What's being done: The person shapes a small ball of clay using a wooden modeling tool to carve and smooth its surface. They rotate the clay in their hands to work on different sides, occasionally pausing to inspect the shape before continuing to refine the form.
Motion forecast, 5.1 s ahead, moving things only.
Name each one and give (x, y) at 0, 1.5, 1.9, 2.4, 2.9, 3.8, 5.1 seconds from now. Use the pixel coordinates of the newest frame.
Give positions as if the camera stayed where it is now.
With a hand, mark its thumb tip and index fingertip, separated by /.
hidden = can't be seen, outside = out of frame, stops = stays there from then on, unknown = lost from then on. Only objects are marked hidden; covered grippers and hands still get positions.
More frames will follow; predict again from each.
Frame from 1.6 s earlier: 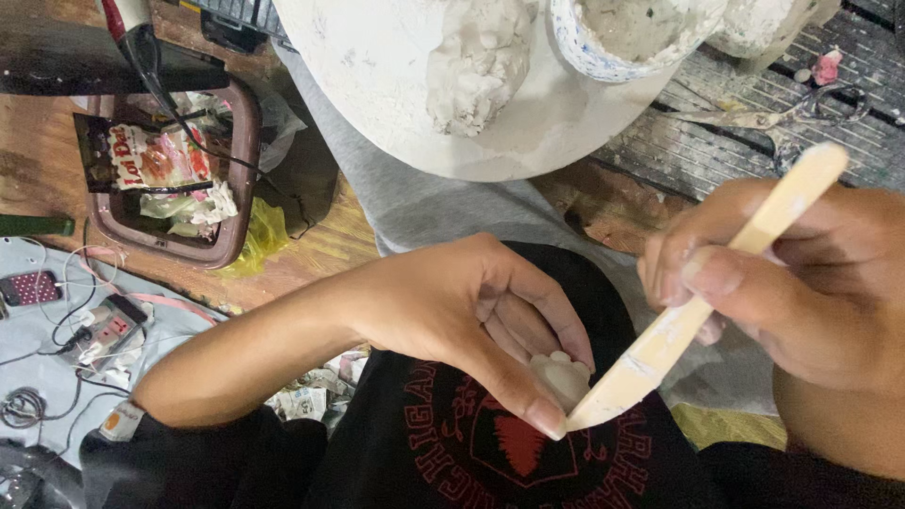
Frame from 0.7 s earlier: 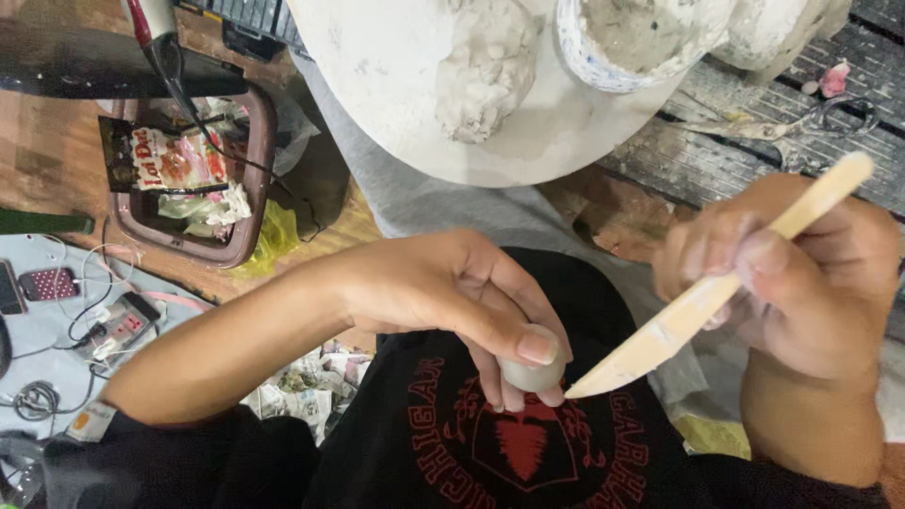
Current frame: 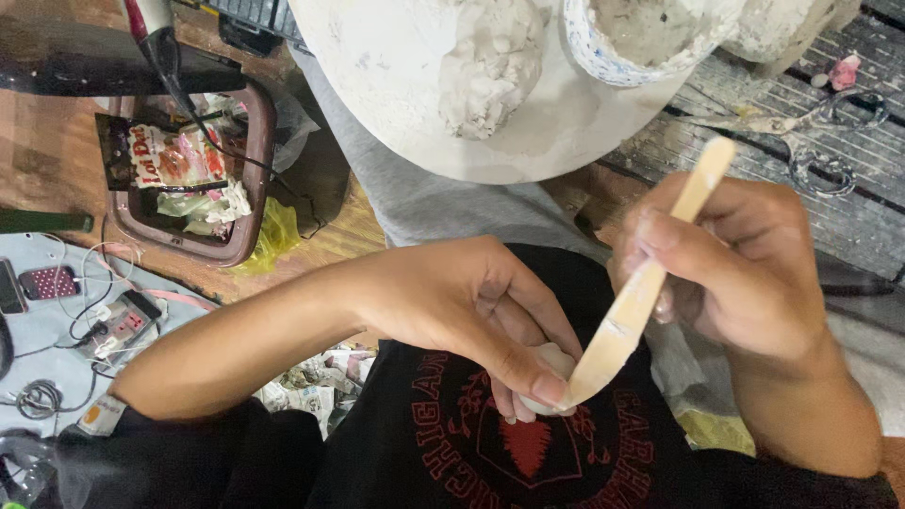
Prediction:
small gray clay ball: (549, 379) (554, 386) (551, 394) (550, 397) (553, 391) (562, 365) (546, 388)
wooden modeling knife: (651, 280) (741, 298) (754, 311) (753, 313) (751, 329) (768, 299) (684, 256)
left hand: (546, 384)/(578, 373) (555, 372)/(592, 383) (552, 380)/(585, 394) (554, 383)/(583, 396) (555, 376)/(583, 390) (554, 369)/(592, 355) (551, 379)/(579, 376)
right hand: (660, 232)/(633, 242) (774, 270)/(731, 280) (820, 297)/(758, 317) (821, 292)/(752, 301) (823, 319)/(748, 327) (827, 266)/(774, 296) (704, 218)/(676, 239)

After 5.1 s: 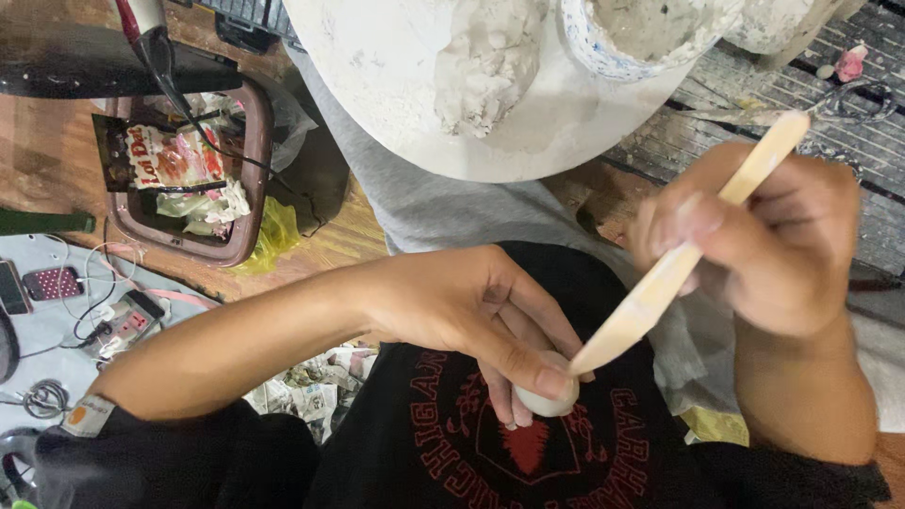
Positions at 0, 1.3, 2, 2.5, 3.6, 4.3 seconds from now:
small gray clay ball: (546, 389) (541, 373) (546, 366) (540, 357) (541, 337) (541, 343)
wooden modeling knife: (686, 254) (717, 289) (738, 277) (727, 281) (716, 249) (696, 305)
left hand: (551, 381)/(580, 376) (554, 355)/(577, 365) (558, 352)/(568, 358) (560, 341)/(587, 349) (554, 307)/(575, 323) (548, 320)/(570, 329)
right hand: (706, 216)/(678, 238) (753, 264)/(715, 269) (766, 265)/(724, 263) (749, 257)/(720, 258) (741, 204)/(719, 229) (715, 274)/(698, 286)

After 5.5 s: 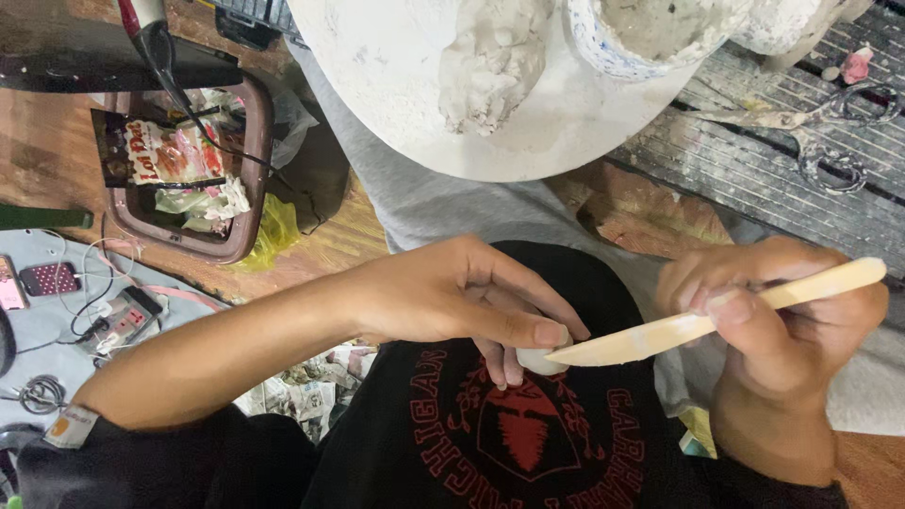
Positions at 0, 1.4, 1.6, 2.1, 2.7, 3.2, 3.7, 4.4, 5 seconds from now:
small gray clay ball: (543, 352) (535, 363) (536, 365) (537, 380) (537, 384) (541, 382) (544, 386) (530, 398) (518, 418)
wooden modeling knife: (715, 317) (726, 300) (723, 299) (724, 295) (715, 284) (702, 303) (705, 272) (625, 286) (563, 284)
left hand: (551, 333)/(578, 336) (550, 329)/(570, 360) (547, 334)/(566, 362) (545, 350)/(569, 371) (545, 360)/(570, 368) (550, 371)/(581, 362) (548, 381)/(576, 369) (537, 395)/(555, 386) (528, 416)/(540, 409)
right hand: (727, 289)/(712, 290) (724, 321)/(683, 306) (712, 320)/(677, 299) (723, 313)/(680, 310) (707, 299)/(672, 293) (699, 313)/(670, 305) (688, 274)/(662, 269) (612, 293)/(593, 286) (563, 277)/(544, 290)

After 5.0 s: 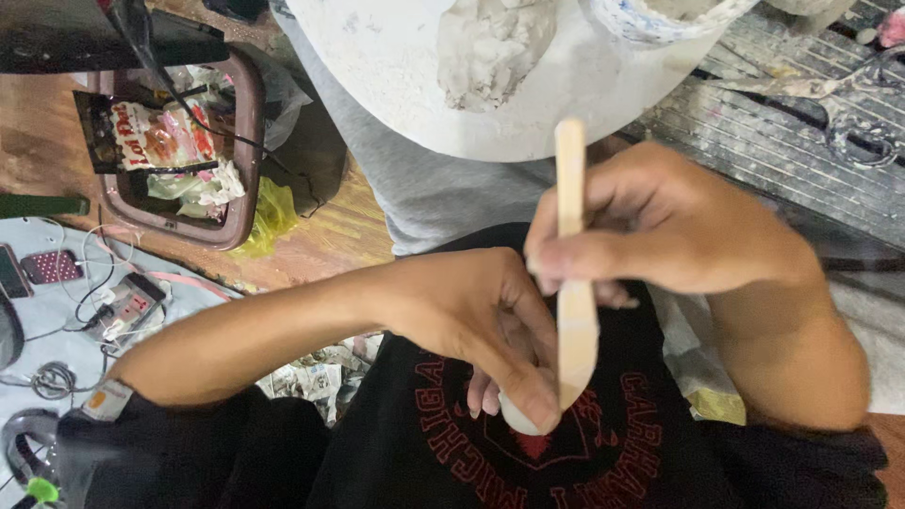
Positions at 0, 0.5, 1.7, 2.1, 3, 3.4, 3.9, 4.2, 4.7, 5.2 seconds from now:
small gray clay ball: (526, 407) (543, 274) (561, 312) (559, 315) (557, 355) (561, 369) (563, 370) (573, 323) (650, 136) (706, 134)
wooden modeling knife: (573, 269) (751, 315) (754, 376) (771, 376) (743, 387) (747, 398) (747, 397) (775, 332) outside outside
left hand: (537, 407)/(548, 397) (525, 300)/(554, 236) (549, 364)/(593, 293) (541, 366)/(579, 299) (546, 396)/(591, 345) (541, 406)/(595, 364) (544, 407)/(599, 366) (546, 353)/(602, 306) (650, 197)/(672, 65) (699, 224)/(726, 84)
right hand: (573, 262)/(552, 276) (787, 326)/(766, 304) (747, 401)/(748, 372) (790, 404)/(783, 381) (754, 411)/(747, 374) (746, 429)/(738, 403) (751, 423)/(750, 398) (776, 352)/(771, 322) outside (848, 260)/outside

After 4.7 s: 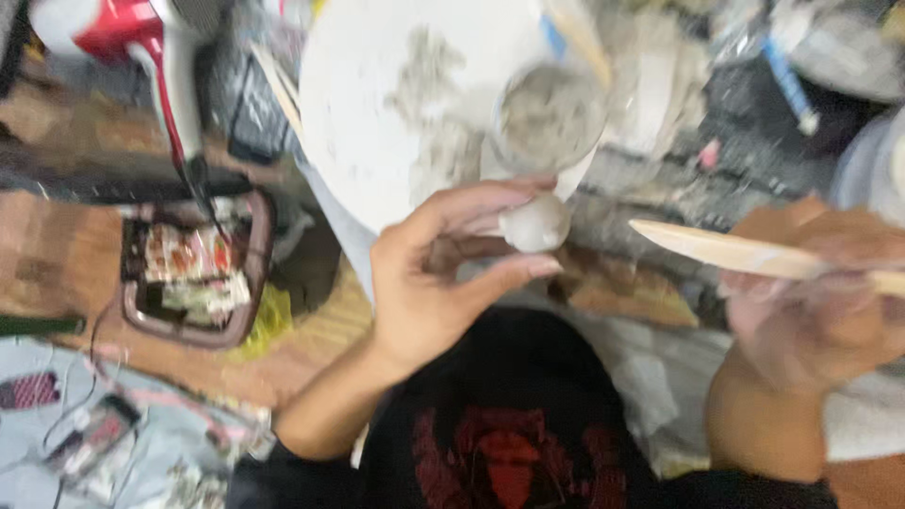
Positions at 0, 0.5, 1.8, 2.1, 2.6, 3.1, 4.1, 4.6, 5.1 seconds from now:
small gray clay ball: (534, 223) (561, 219) (556, 215) (558, 222) (581, 254) (583, 304) (574, 352) (557, 395) (554, 377)
wooden modeling knife: (778, 259) (750, 297) (701, 302) (697, 292) (725, 311) (726, 328) (723, 349) (697, 334) (726, 334)
left hand: (547, 261)/(533, 184) (577, 275)/(558, 193) (543, 250)/(502, 148) (541, 254)/(521, 167) (547, 267)/(569, 213) (560, 294)/(590, 274) (569, 337)/(595, 322) (569, 378)/(597, 376) (567, 378)/(589, 369)
right hand: (875, 295)/(819, 260) (697, 300)/(749, 278) (713, 318)/(712, 291) (721, 306)/(715, 282) (738, 310)/(739, 287) (749, 321)/(730, 300) (733, 341)/(713, 328) (697, 330)/(679, 326) (734, 320)/(710, 325)

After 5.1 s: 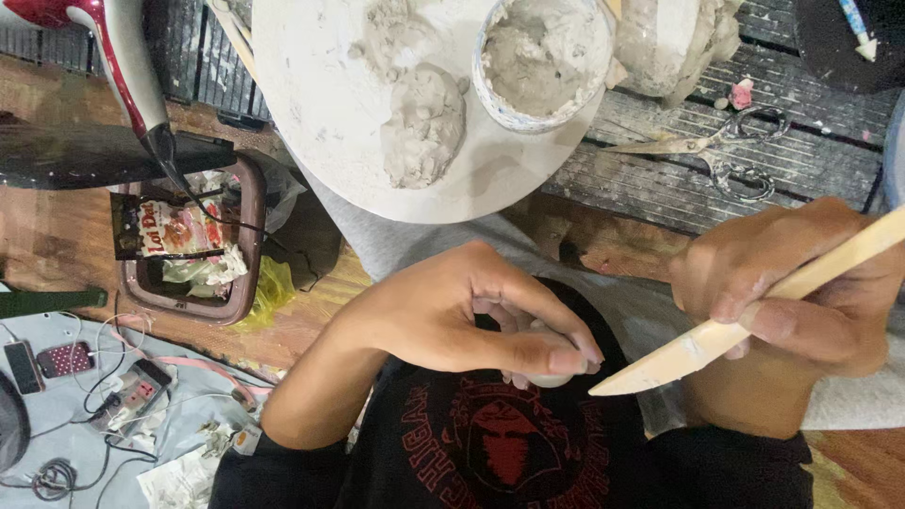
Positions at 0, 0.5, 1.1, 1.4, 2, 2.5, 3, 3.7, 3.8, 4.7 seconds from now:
small gray clay ball: (550, 362) (548, 352) (545, 332) (545, 320) (555, 284) (554, 283) (553, 282) (553, 283) (552, 281) (553, 262)
wooden modeling knife: (749, 314) (732, 318) (738, 318) (729, 309) (732, 304) (730, 298) (735, 303) (731, 306) (735, 302) (739, 297)
left hand: (564, 364)/(590, 352) (560, 327)/(590, 332) (555, 313)/(585, 307) (550, 308)/(584, 286) (536, 273)/(570, 244) (534, 277)/(566, 244) (529, 279)/(558, 244) (528, 282)/(559, 243) (527, 281)/(558, 241) (523, 265)/(554, 223)
right hand: (760, 297)/(731, 303) (739, 312)/(714, 297) (751, 311)/(728, 296) (753, 309)/(731, 286) (752, 292)/(727, 272) (758, 292)/(741, 269) (764, 306)/(748, 283) (748, 314)/(733, 292) (747, 306)/(733, 281) (752, 303)/(743, 282)

